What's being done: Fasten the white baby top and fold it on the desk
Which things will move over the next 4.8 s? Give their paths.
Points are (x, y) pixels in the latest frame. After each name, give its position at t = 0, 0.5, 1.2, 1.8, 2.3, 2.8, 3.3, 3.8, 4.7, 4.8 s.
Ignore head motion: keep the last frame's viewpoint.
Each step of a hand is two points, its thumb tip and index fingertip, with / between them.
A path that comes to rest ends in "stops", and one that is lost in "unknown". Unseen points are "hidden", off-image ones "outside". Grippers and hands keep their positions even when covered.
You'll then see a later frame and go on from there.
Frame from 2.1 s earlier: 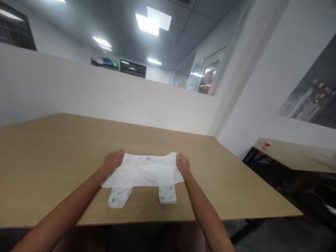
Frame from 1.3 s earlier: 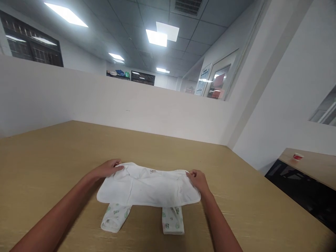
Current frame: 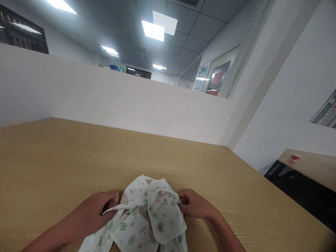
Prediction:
white patterned baby top: (147, 213) (153, 198) (151, 199) (151, 198) (150, 194) (150, 193) (148, 194) (146, 193) (148, 196) (149, 196)
left hand: (117, 209)/(108, 211) (98, 183)/(95, 186) (98, 183)/(101, 179) (103, 178)/(108, 170) (112, 182)/(114, 169) (110, 180)/(112, 169) (109, 181)/(111, 171) (112, 186)/(118, 175) (119, 186)/(125, 176) (118, 183)/(123, 176)
right hand: (179, 209)/(182, 210) (184, 198)/(191, 198) (198, 188)/(198, 185) (196, 183)/(194, 181) (180, 184)/(180, 175) (183, 184)/(185, 174) (183, 185)/(184, 175) (172, 189)/(175, 178) (155, 214)/(153, 215) (152, 225)/(150, 225)

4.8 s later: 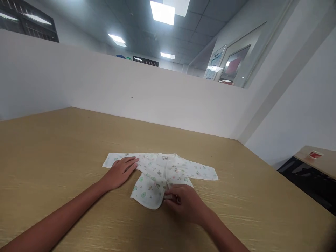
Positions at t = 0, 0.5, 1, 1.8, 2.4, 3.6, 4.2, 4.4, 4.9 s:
white patterned baby top: (164, 178) (163, 186) (162, 184) (164, 186) (162, 186) stops
right hand: (168, 201)/(166, 201) (174, 219)/(174, 223) (167, 202)/(155, 197) (156, 170)/(157, 168) (157, 170)/(156, 166) (167, 165)/(165, 163) (172, 160)/(169, 156) (172, 173)/(170, 174) (164, 220)/(161, 226)

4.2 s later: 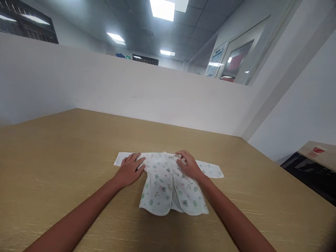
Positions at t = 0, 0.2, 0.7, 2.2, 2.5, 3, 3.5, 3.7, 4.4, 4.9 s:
white patterned baby top: (171, 181) (172, 179) (172, 181) (175, 181) (173, 183) (173, 184) (171, 183) (171, 183) (172, 184) (174, 188)
left hand: (144, 164)/(145, 159) (144, 164)/(146, 158) (144, 163)/(145, 157) (158, 177)/(160, 169) (167, 203)/(172, 177) (155, 172)/(156, 157) (140, 161)/(138, 152) (139, 164)/(137, 155) (167, 183)/(169, 168) (167, 168)/(167, 165)
right hand: (179, 159)/(176, 154) (181, 171)/(180, 172) (177, 215)/(174, 219) (188, 178)/(183, 170) (179, 191)/(175, 172) (192, 172)/(191, 159) (201, 168)/(201, 159) (198, 172)/(196, 163) (178, 182)/(176, 167) (180, 171)/(178, 165)

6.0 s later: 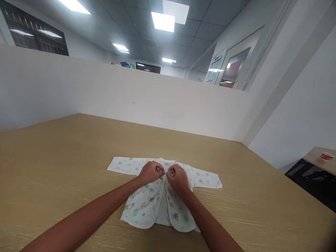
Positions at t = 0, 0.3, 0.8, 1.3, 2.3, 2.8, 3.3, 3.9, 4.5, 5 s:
left hand: (163, 172)/(163, 172) (163, 172)/(163, 172) (162, 172)/(164, 173) (161, 173)/(161, 173) (162, 173)/(161, 174) (161, 177)/(162, 175) (161, 183)/(161, 184) (162, 184)/(161, 185) (164, 183)/(162, 185) (160, 184)/(159, 186)
right hand: (170, 171)/(170, 173) (169, 172)/(166, 173) (168, 173)/(167, 173) (169, 174)/(167, 174) (169, 170)/(170, 174) (173, 183)/(168, 178) (169, 182)/(172, 185) (169, 186)/(166, 187) (167, 186)/(168, 186) (166, 185)/(168, 186)

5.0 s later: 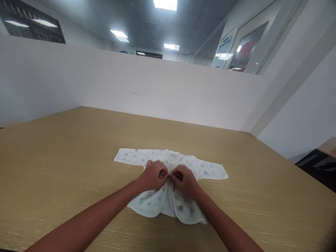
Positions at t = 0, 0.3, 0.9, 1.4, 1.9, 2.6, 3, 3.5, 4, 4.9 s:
left hand: (165, 175)/(165, 176) (165, 175)/(165, 175) (163, 188)/(163, 189) (167, 188)/(165, 188) (164, 189)/(166, 191) (166, 187)/(165, 188) (163, 188)/(162, 189) (165, 195)/(160, 185) (167, 188)/(168, 173) (161, 205)/(166, 166)
right hand: (172, 175)/(174, 177) (174, 172)/(175, 174) (174, 189)/(177, 190) (172, 185)/(171, 191) (172, 189)/(169, 190) (172, 188)/(171, 189) (170, 186)/(172, 189) (178, 191)/(181, 190) (181, 188)/(179, 188) (177, 213)/(172, 169)

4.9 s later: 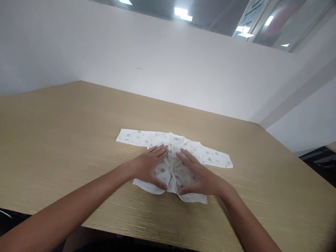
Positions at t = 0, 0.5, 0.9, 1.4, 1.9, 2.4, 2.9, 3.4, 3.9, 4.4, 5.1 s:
white patterned baby top: (172, 166) (174, 166) (173, 166) (172, 162) (173, 162) (172, 161) (180, 135) (180, 134) (167, 173) stops
left hand: (165, 185)/(170, 150) (170, 174)/(174, 145) (172, 169)/(174, 150) (154, 142)/(151, 133) (142, 132)/(140, 128) (136, 130)/(137, 132) (136, 102)/(137, 103) (118, 115)/(121, 117) (95, 177)/(104, 159) (105, 156)/(110, 143) (124, 160)/(130, 146)
right hand: (181, 194)/(178, 153) (185, 175)/(182, 151) (175, 166)/(175, 151) (197, 151)/(201, 144) (210, 150)/(212, 145) (218, 151)/(216, 151) (241, 127)/(236, 128) (248, 135)/(242, 136) (240, 192)/(235, 180) (229, 176)/(222, 168) (212, 174)/(206, 163)

